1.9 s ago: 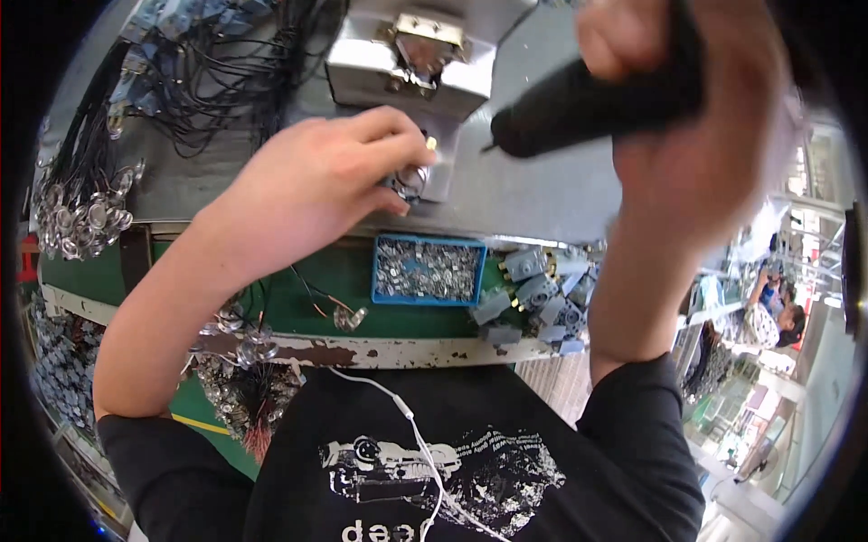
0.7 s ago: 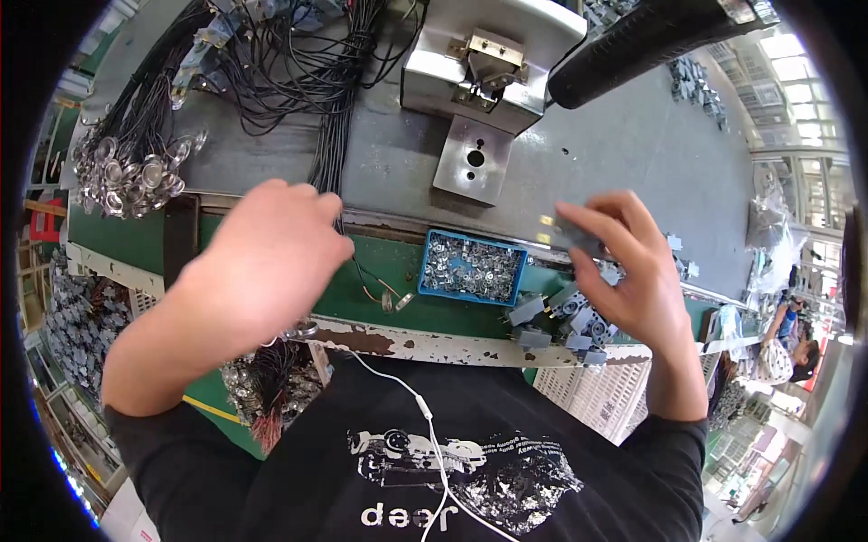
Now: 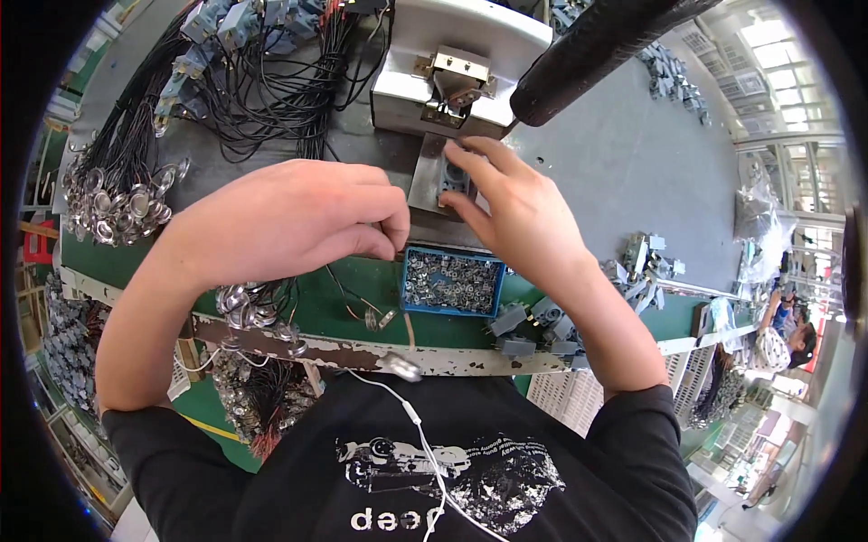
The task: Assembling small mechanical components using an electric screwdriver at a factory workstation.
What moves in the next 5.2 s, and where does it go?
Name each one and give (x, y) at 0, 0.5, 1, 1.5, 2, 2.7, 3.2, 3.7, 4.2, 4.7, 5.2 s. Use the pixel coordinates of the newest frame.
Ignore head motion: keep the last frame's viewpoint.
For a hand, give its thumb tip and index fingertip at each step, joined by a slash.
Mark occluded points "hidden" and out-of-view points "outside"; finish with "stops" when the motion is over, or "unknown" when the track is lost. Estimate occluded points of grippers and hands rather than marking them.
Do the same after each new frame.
black electric screwdriver: (610, 38) (610, 38) (610, 38) (610, 38) (610, 38) (610, 38) (610, 38) (610, 38) (610, 38) (610, 38) (549, 69)
round metal capsule with black lead: (399, 366) (497, 300) (531, 185) (507, 222) (513, 216) (491, 222) (441, 264) (434, 271) (434, 268) (466, 192) (460, 177)
left hand: (376, 256)/(378, 241) (423, 234)/(428, 212) (414, 206)/(430, 196) (408, 214)/(429, 206) (415, 209)/(446, 206) (420, 227)/(449, 229) (407, 290)/(432, 263) (400, 297)/(424, 273) (400, 296)/(423, 275) (422, 223)/(448, 190) (429, 189)/(444, 171)
right hand: (448, 207)/(450, 155) (470, 327)/(460, 265) (500, 201)/(519, 159) (491, 239)/(468, 199) (482, 234)/(475, 188) (493, 219)/(470, 186) (462, 210)/(468, 173) (447, 205)/(448, 175) (448, 205)/(447, 171) (492, 213)/(493, 152) (711, 4)/(749, 39)

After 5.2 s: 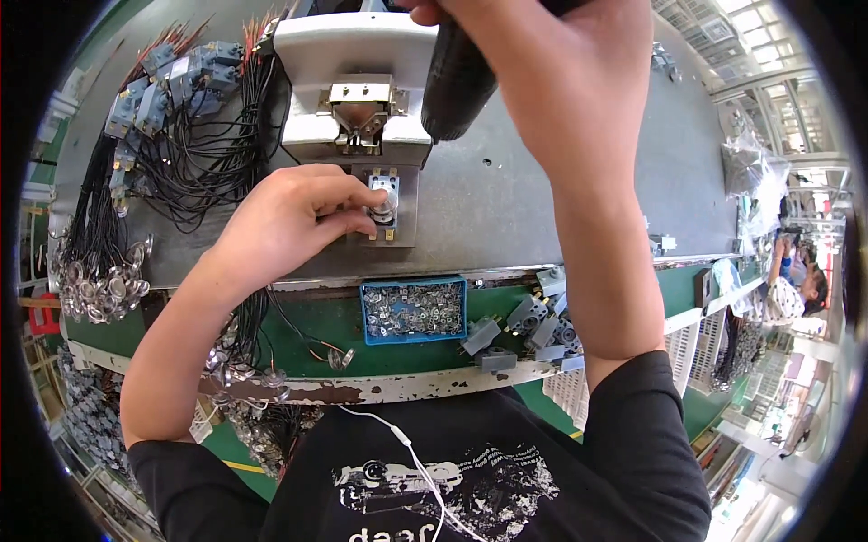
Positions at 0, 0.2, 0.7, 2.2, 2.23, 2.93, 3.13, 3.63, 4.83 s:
black electric screwdriver: (468, 61) (560, 59) (388, 39) (461, 30) (457, 33) (436, 101) (476, 80) (444, 15) (575, 72)
blue-grey thermostat housing: (384, 196) (384, 196) (384, 196) (384, 196) (384, 196) (384, 196) (384, 196) (384, 196) (385, 214)
left hand: (364, 222)/(376, 199) (363, 223)/(374, 201) (372, 227)/(376, 203) (374, 223)/(376, 203) (373, 223)/(375, 203) (375, 226)/(377, 201) (393, 315)/(396, 308) (401, 335)/(409, 328) (383, 227)/(371, 207)

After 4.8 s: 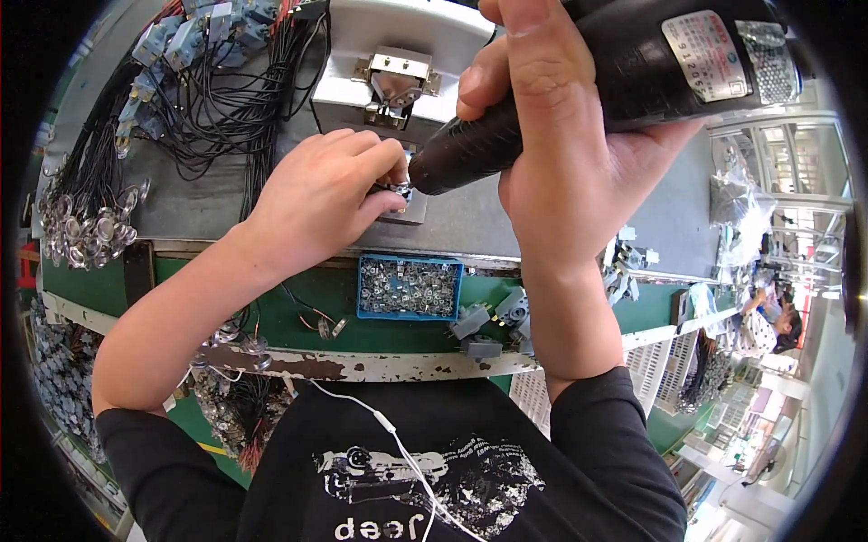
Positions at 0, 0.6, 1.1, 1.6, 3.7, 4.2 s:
black electric screwdriver: (604, 81) (537, 47) (565, 74) (561, 71) (584, 93) (547, 76)
left hand: (395, 200)/(387, 178) (393, 195)/(395, 153) (398, 198)/(400, 155) (397, 201)/(407, 161) (398, 197)/(409, 153) (395, 204)/(411, 161)
right hand: outside (426, 13)/outside (383, 64)/(391, 44) (537, 3)/outside (594, 89)/(514, 4) (388, 71)/(391, 47)

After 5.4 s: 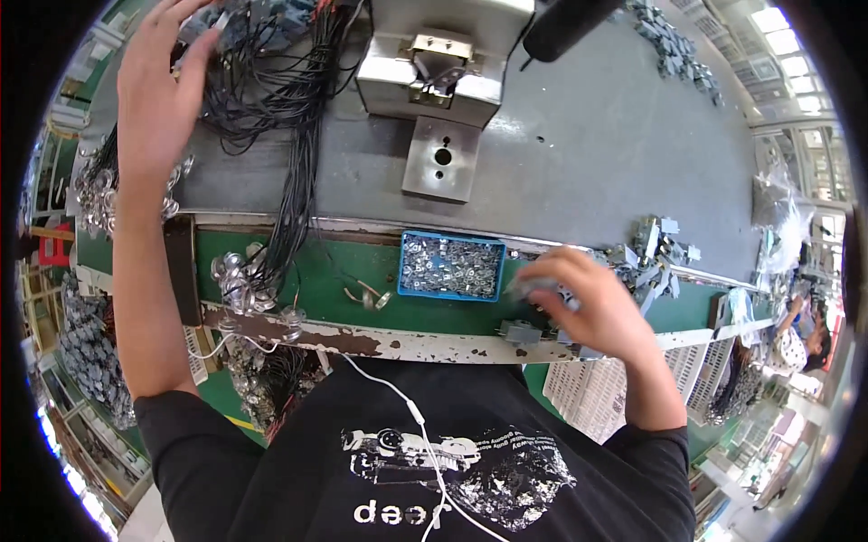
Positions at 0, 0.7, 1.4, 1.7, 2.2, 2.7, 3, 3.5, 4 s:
blue-grey thermostat housing: (536, 287) (446, 180) (453, 156) (451, 150) (446, 152) (454, 157) (441, 154) stops
round metal capsule with black lead: hidden hidden (271, 309) (232, 293) (225, 282) (241, 276) (275, 288) (305, 288) hidden
left hand: (222, 38)/(231, 2) (285, 248)/(315, 243) (266, 244)/(305, 220) (243, 229)/(280, 212) (227, 179)/(256, 173) (284, 166)/(342, 151) (299, 188)/(363, 167) (350, 194)/(394, 167) (382, 224)/(398, 210)
right hand: (537, 300)/(523, 280) (440, 174)/(436, 143) (452, 177)/(457, 130) (447, 173)/(449, 126) (446, 177)/(450, 127) (452, 179)/(459, 132) (454, 191)/(449, 153) (436, 210)/(436, 167) (470, 240)/(445, 210)

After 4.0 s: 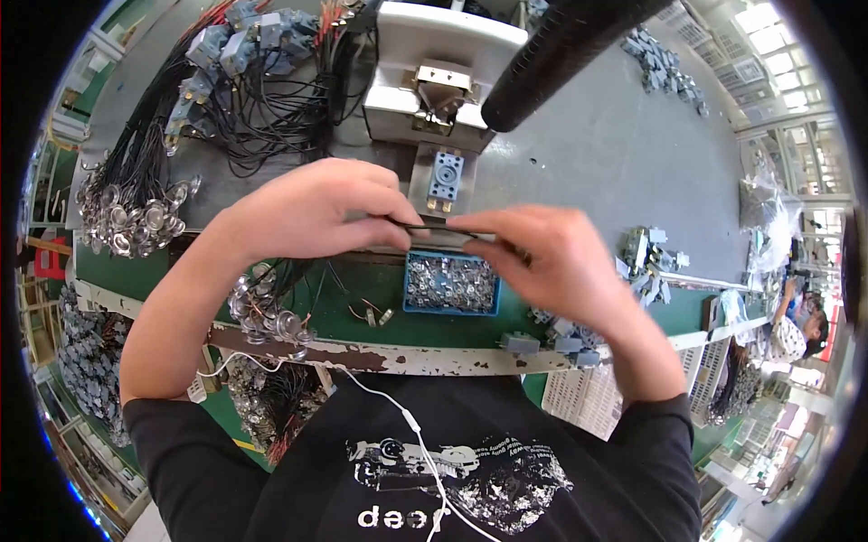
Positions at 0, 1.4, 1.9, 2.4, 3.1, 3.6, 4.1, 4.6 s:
black electric screwdriver: (567, 47) (567, 47) (567, 47) (567, 47) (544, 73) (463, 41) (460, 45) (513, 44)
round metal capsule with black lead: hidden (473, 221) (470, 219) (446, 230) (445, 183) (446, 181) (450, 183) (442, 182)
left hand: (390, 242)/(404, 230) (404, 220)/(412, 211) (401, 228)/(425, 222) (410, 251)/(427, 227) (427, 194)/(429, 177) (436, 196)/(430, 177) stops
right hand: (471, 256)/(448, 229) (464, 239)/(442, 202) (467, 233)/(440, 195) (492, 223)/(492, 203) outside outside outside outside

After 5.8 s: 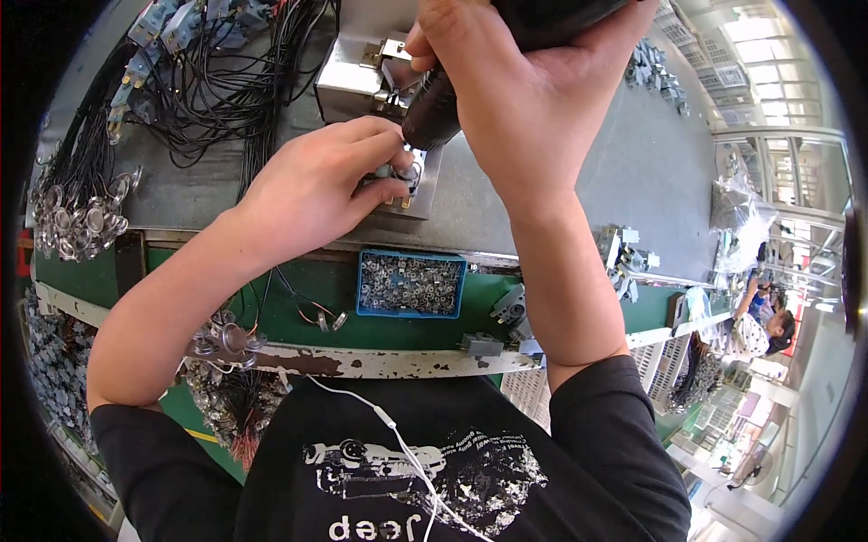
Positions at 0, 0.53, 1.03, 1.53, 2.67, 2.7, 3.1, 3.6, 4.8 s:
black electric screwdriver: (488, 47) (534, 87) (538, 21) (430, 2) (575, 98) (581, 98) (600, 83) (597, 81) (562, 67)
left hand: (394, 192)/(390, 163) (401, 209)/(416, 182) (391, 307)/(395, 299) (395, 309)/(404, 298) (393, 193)/(388, 180) (393, 194)/(388, 180) (396, 193)/(393, 158) (397, 193)/(402, 153) (397, 205)/(410, 155)
right hand: outside (426, 21)/outside outside unknown

